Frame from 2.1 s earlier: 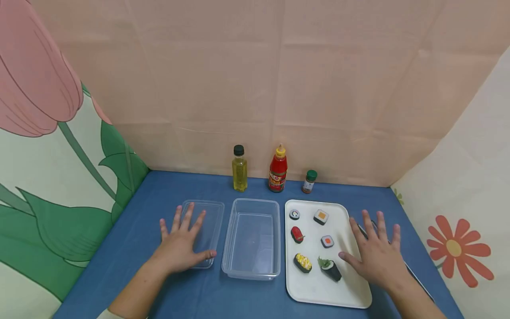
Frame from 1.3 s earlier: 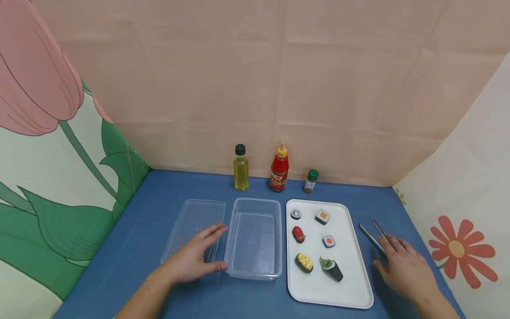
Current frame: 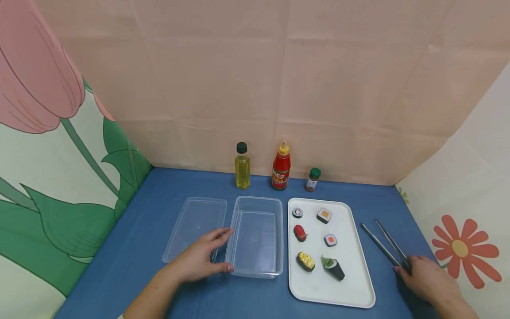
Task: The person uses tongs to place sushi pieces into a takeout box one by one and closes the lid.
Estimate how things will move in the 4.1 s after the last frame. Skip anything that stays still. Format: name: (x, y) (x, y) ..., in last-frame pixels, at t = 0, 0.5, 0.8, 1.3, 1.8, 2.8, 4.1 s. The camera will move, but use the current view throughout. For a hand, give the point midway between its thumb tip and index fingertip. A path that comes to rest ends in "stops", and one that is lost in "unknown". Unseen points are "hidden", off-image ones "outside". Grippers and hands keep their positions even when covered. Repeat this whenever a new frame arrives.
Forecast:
metal tongs: (387, 246) (387, 246) (387, 243) (386, 240) (384, 239) (362, 224) (327, 226)
right hand: (397, 273) (398, 272) (401, 263) (398, 257) (398, 257) (371, 241) (337, 239)

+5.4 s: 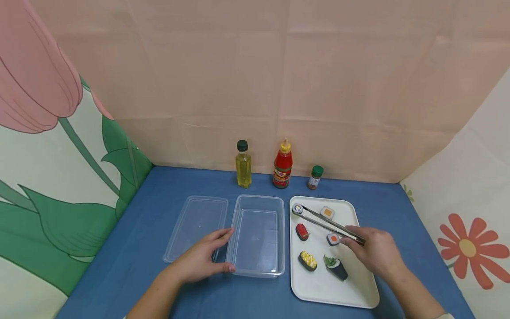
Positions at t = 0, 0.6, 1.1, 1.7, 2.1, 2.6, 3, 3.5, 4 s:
metal tongs: (330, 225) (328, 222) (321, 220) (311, 218) (302, 218) (290, 217) (281, 215) (277, 211) (275, 213)
small round white maki roll: (297, 209) (292, 205) (285, 204) (273, 204) (266, 206) (256, 209) (250, 211) stops
right hand: (340, 235) (338, 231) (331, 229) (320, 227) (312, 227) (299, 224) (291, 221) (284, 218) (281, 218)

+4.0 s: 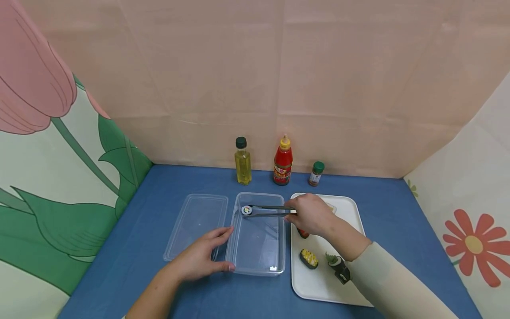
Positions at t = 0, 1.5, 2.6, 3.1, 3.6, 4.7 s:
metal tongs: (275, 211) (304, 212) (330, 225) (339, 237) (341, 246) (340, 245)
right hand: (281, 216) (315, 219) (341, 236) (352, 249) (352, 257) (351, 254)

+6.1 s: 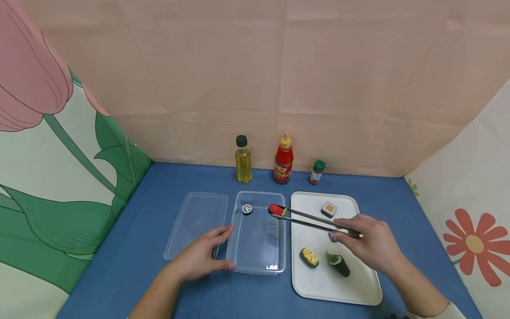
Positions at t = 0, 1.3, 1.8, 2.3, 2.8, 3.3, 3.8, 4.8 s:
metal tongs: (318, 222) (282, 220) (278, 220) (274, 219) (279, 219) (295, 223) (311, 228) (344, 249)
red-topped gunkan sushi: (277, 211) (248, 219) (246, 221) stops
right hand: (330, 232) (292, 225) (285, 222) (283, 221) (290, 223) (306, 228) (323, 236) (357, 259)

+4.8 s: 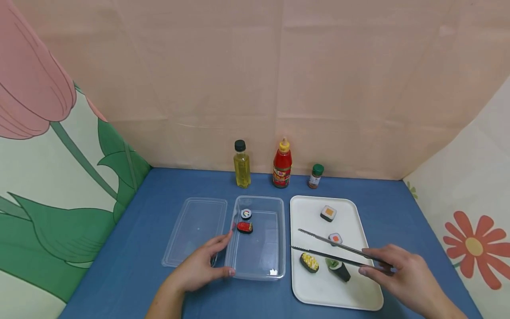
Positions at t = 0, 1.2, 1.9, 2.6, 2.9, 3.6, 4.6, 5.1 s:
metal tongs: (344, 253) (353, 274) (354, 269) (351, 258) (346, 253) (337, 245) (302, 238) (290, 239)
yellow corn gunkan sushi: (309, 262) (309, 261) (308, 256) (302, 247) (297, 242) (289, 235) (259, 237) (249, 240)
right hand: (358, 264) (366, 284) (366, 278) (364, 269) (360, 262) (350, 253) (315, 244) (299, 241)

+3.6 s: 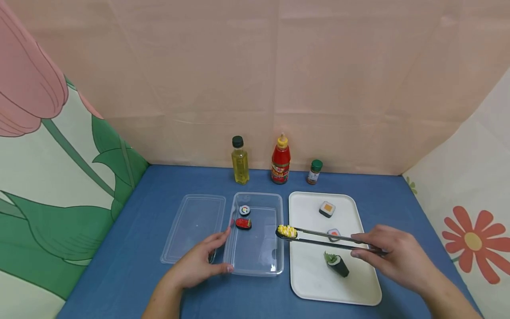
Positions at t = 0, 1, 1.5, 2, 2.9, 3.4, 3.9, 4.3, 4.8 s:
metal tongs: (335, 241) (301, 235) (288, 236) (280, 235) (278, 233) (281, 234) (291, 232) (303, 230) (321, 227)
yellow corn gunkan sushi: (287, 232) (257, 234) (247, 237) (244, 238) stops
right hand: (348, 250) (314, 241) (298, 238) (287, 236) (283, 235) (291, 236) (303, 235) (315, 236) (334, 234)

